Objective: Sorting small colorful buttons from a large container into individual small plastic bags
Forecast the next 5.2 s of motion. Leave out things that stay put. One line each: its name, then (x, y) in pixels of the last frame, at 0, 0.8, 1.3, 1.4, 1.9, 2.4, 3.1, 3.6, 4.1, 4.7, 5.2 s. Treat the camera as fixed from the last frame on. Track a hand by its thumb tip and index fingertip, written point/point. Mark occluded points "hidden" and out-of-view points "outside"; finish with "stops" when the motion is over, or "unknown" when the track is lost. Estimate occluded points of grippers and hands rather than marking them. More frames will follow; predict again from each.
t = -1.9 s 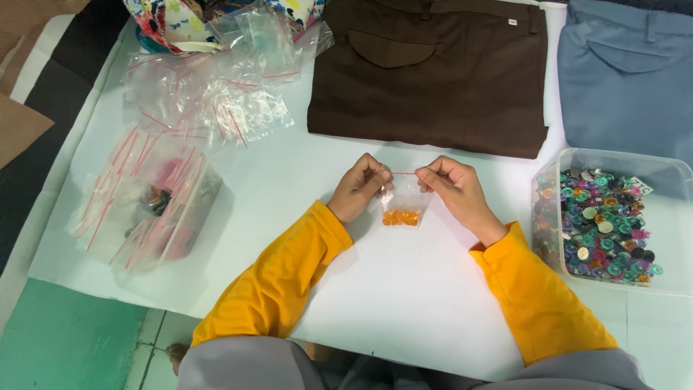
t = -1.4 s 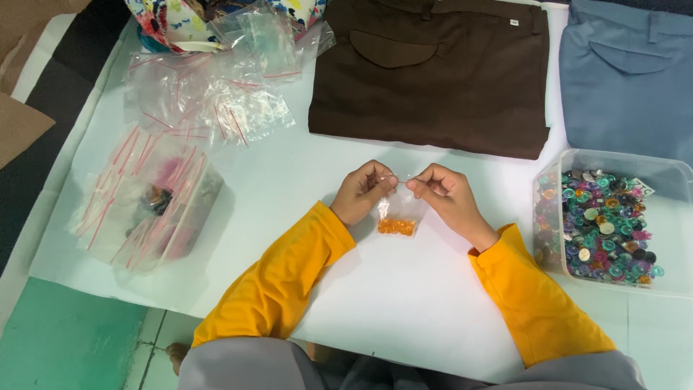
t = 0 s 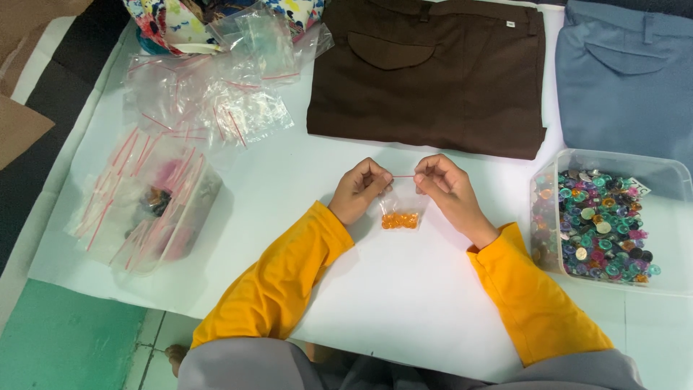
small zip bag of orange buttons: (402, 205) (403, 205) (401, 204) (397, 199) (376, 203) (215, 209) (224, 152) (347, 216) (327, 219) (334, 215) (340, 224)
clear plastic tub of filled zip bags: (149, 203) (149, 203) (149, 203) (149, 203) (149, 203) (149, 203) (204, 214) (282, 247) (269, 247) (303, 246) (310, 247)
left hand: (388, 178)/(388, 179) (389, 176)/(389, 177) (390, 174)/(389, 178) (385, 170)/(384, 172) (370, 204)/(367, 198) (222, 236)/(191, 211) (233, 237)/(238, 239) (322, 311)/(297, 280) (265, 248)/(272, 222) (322, 232)/(324, 196) (311, 208)/(317, 194)
right hand: (417, 177)/(418, 174) (418, 174)/(415, 175) (417, 180)/(416, 172) (402, 197)/(412, 162) (376, 219)/(376, 208) (225, 218)/(214, 206) (234, 167)/(223, 153) (344, 221)/(344, 213) (341, 225)/(336, 224) (348, 216)/(352, 212) (354, 229)/(349, 217)

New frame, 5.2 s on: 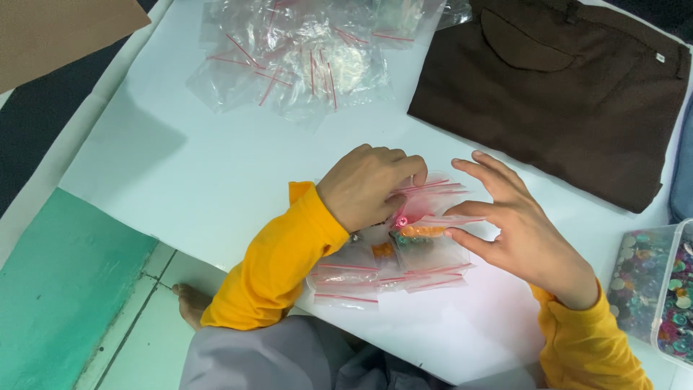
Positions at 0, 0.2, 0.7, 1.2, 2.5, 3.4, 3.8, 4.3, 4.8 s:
small zip bag of orange buttons: (433, 225) (430, 226) (416, 250) (376, 230) (382, 231) (377, 218) stops
left hand: (396, 196)/(414, 184) (393, 200)/(427, 179) (386, 229)/(388, 214) (349, 272)/(336, 260) (374, 230)/(396, 227) (360, 203)/(347, 202) (373, 231)/(357, 203) (361, 229)/(351, 214) (360, 211)/(340, 224)
right hand: (450, 235)/(446, 221) (440, 238)/(443, 228) (444, 246)/(431, 238) (388, 233)/(385, 231) (395, 222)/(399, 227) (392, 205)/(402, 209) (394, 205)/(402, 204) (402, 205)/(409, 204) (401, 259)/(367, 246)

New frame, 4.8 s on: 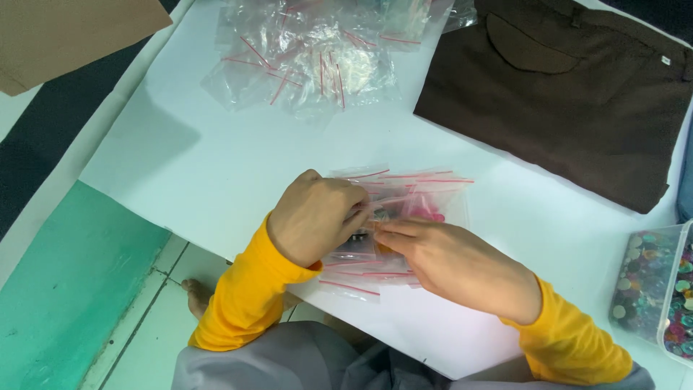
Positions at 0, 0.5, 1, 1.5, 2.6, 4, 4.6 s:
small zip bag of orange buttons: (381, 216) (378, 215) (380, 218) (380, 222) (388, 221) (270, 165) (259, 155)
clear plastic tub of filled zip bags: (394, 231) (393, 232) (392, 232) (392, 231) (393, 234) (274, 156) (262, 145)
left hand: (367, 206)/(347, 219) (359, 209)/(355, 209) (363, 211)/(359, 209) (357, 219)/(363, 201) (389, 211)/(389, 182) (193, 206)/(193, 168) (206, 195)/(188, 173)
right hand: (406, 253)/(373, 240) (391, 250)/(377, 244) (399, 249)/(381, 241) (407, 241)/(382, 232) (391, 261)/(387, 250) (362, 117)/(327, 104) (350, 108)/(301, 88)

